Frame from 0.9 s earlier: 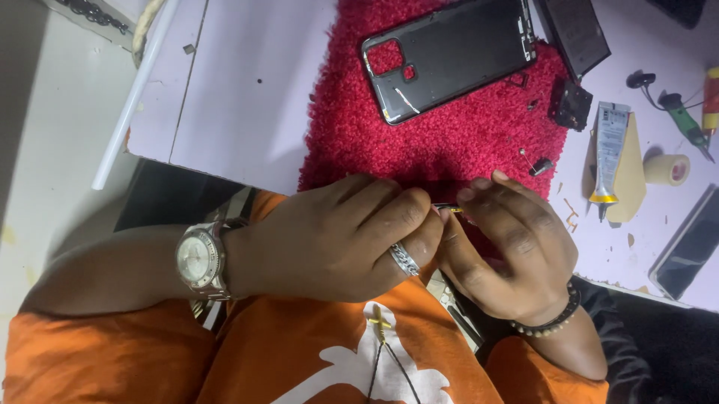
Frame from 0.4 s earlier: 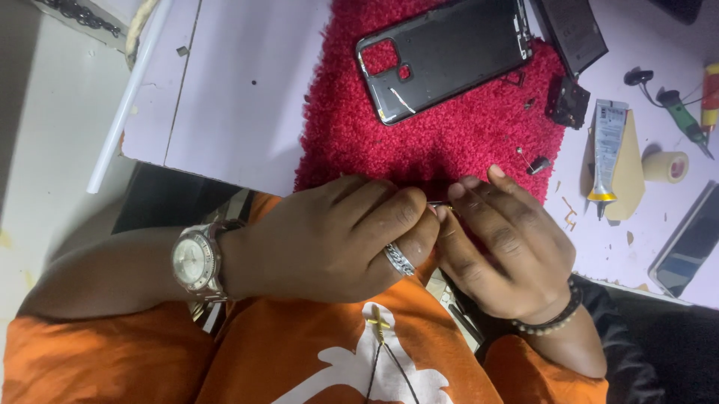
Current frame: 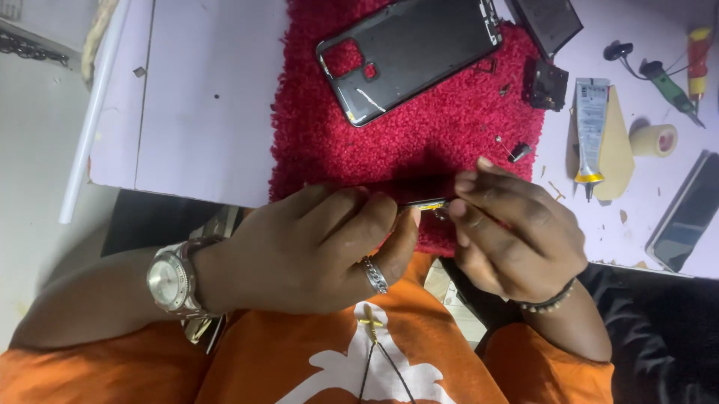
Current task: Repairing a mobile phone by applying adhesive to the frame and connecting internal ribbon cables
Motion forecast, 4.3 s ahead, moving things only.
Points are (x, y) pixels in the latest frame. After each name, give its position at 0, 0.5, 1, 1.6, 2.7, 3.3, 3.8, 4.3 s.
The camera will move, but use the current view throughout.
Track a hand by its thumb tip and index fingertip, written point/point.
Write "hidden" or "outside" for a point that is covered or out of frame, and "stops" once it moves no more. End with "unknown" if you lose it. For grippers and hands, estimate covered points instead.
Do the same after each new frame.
left hand: (390, 229)/(411, 217) (394, 237)/(416, 215) (391, 229)/(393, 230) (394, 235)/(394, 232) (398, 241)/(419, 221) stops
right hand: (464, 231)/(459, 210) (442, 243)/(443, 214) (445, 240)/(441, 217) (439, 245)/(433, 218) (465, 238)/(455, 218) (447, 245)/(444, 216) (450, 244)/(445, 216) (463, 240)/(455, 217)

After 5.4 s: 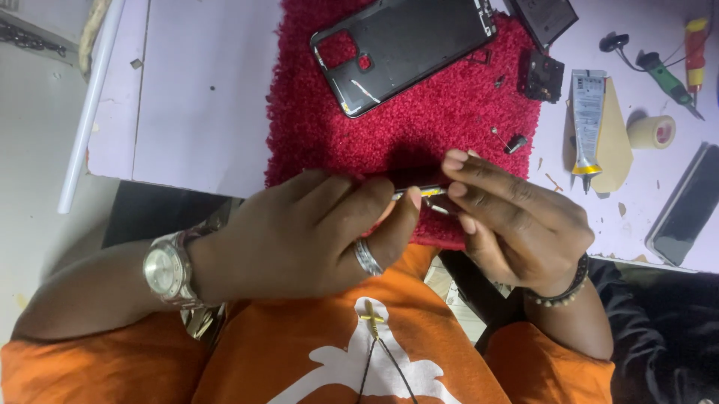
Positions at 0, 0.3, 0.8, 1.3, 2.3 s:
opened smartphone with exposed circuit board: (373, 193) (388, 175) (389, 174) (378, 192) (366, 190)
left hand: (391, 212)/(413, 198) (369, 164)/(394, 140) (371, 177)/(378, 138) (359, 182)/(363, 153) (350, 284)/(371, 175)
right hand: (462, 218)/(455, 196) (476, 204)/(479, 144) (458, 199)/(488, 120) (447, 182)/(453, 133) (436, 207)/(432, 151)

